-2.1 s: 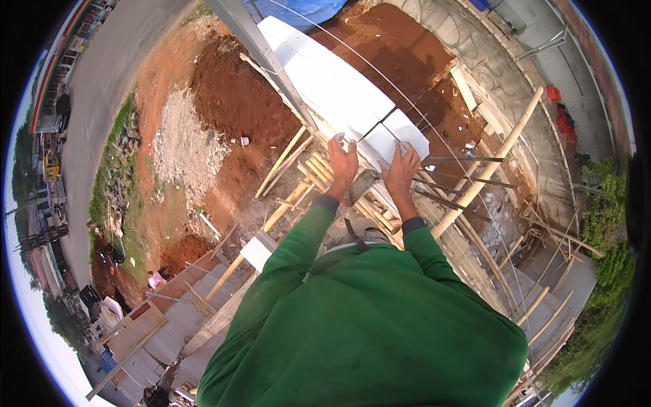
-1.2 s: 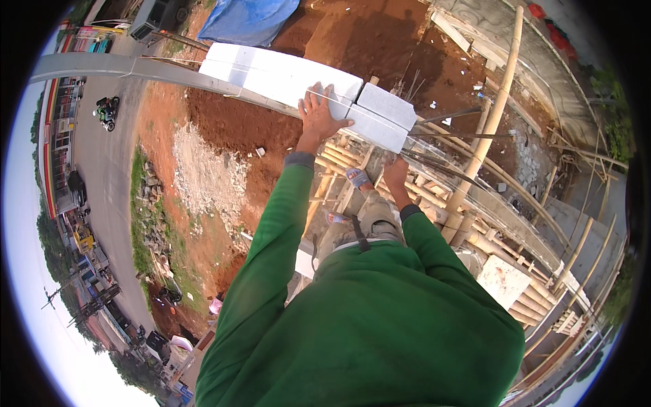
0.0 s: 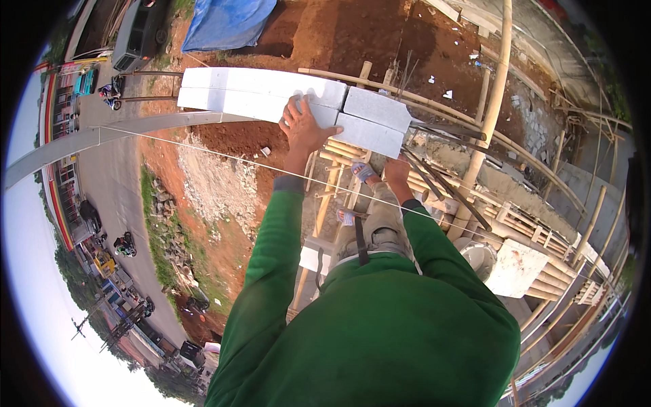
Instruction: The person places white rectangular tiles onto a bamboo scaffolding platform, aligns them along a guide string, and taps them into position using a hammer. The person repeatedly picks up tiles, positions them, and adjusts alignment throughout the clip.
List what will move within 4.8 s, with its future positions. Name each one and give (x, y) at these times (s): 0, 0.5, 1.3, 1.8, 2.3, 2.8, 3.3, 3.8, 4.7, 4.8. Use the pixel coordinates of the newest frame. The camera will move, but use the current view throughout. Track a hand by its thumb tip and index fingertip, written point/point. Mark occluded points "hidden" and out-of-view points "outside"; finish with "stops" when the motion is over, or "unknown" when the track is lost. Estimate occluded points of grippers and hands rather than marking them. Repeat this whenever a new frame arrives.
left hand: (340, 132)/(303, 97) (341, 130)/(299, 99) (341, 129)/(301, 99) (356, 139)/(371, 91) (358, 137)/(369, 88) (358, 135)/(367, 88) (355, 129)/(366, 83) (346, 122)/(355, 75) stops
right hand: (385, 160)/(388, 159) (376, 172)/(384, 152) (381, 165)/(387, 158) (388, 161)/(389, 155) (383, 160)/(388, 157) (384, 161)/(391, 160) (396, 223)/(401, 218) (377, 220)/(382, 221) (421, 316)/(414, 318) (422, 319)/(416, 322)

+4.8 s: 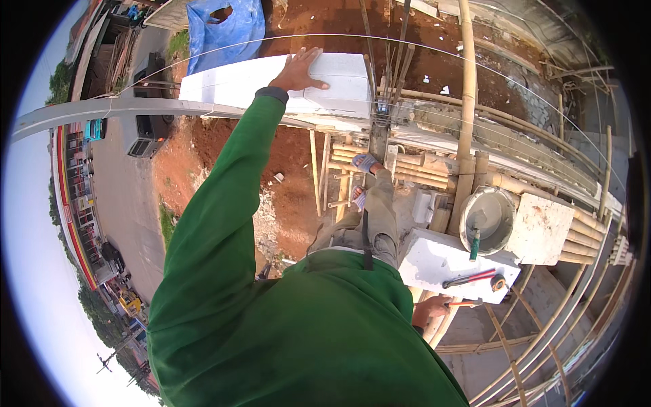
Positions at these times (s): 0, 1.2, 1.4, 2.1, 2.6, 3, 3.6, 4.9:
claw hammer with orange and black handle: (461, 304) (358, 128) (345, 132) (346, 95) (339, 68) (340, 74) (428, 159) (423, 76)
left hand: (326, 88)/(320, 50) (331, 88)/(322, 49) (330, 89)/(323, 50) (328, 92)/(321, 52) (326, 91)/(320, 52) (326, 94)/(318, 53) (349, 71)/(347, 50) (352, 70)/(347, 55)
right hand: (449, 295)/(444, 302) (374, 146)/(381, 140) (366, 151)/(373, 148) (353, 122)/(357, 133) (347, 102)/(350, 112) (345, 105)/(348, 105) (424, 188)/(420, 199) (432, 77)/(428, 79)

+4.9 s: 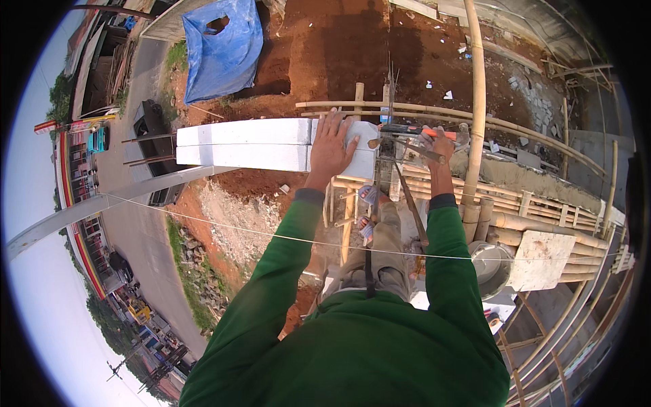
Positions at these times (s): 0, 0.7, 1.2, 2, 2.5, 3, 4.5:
claw hammer with orange and black handle: (432, 132) (431, 136) (470, 128) (437, 237) (368, 158) (415, 248) (451, 317)
trowel with green handle: (473, 285) (473, 285) (473, 285) (473, 285) (473, 285) (473, 285) (484, 270)
left hand: (357, 138)/(352, 118) (354, 136)/(357, 117) (356, 136)/(358, 118) (339, 257)/(335, 256) (349, 268)/(349, 269) (342, 279)/(342, 280) (326, 254)/(321, 254)
right hand: (441, 127)/(437, 128) (439, 131)/(432, 133) (480, 129)/(472, 127) (432, 247)/(439, 251) (370, 166)/(379, 174) (412, 259)/(420, 259) (476, 274)/(479, 277)

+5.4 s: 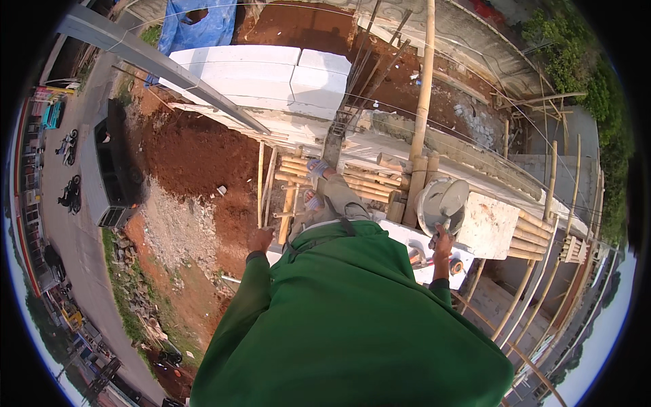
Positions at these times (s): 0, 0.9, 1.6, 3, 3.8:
trowel with green handle: (452, 207) (339, 84) (269, 67) (287, 63) (351, 72)
left hand: (273, 227)/(273, 230) (303, 249)/(306, 253) (303, 244)/(306, 248) (332, 241)/(330, 241) (288, 223)/(284, 226)
right hand: (437, 225)/(437, 231) (355, 112)/(362, 104) (290, 85)/(295, 76) (307, 82)/(310, 73) (355, 104)/(361, 96)

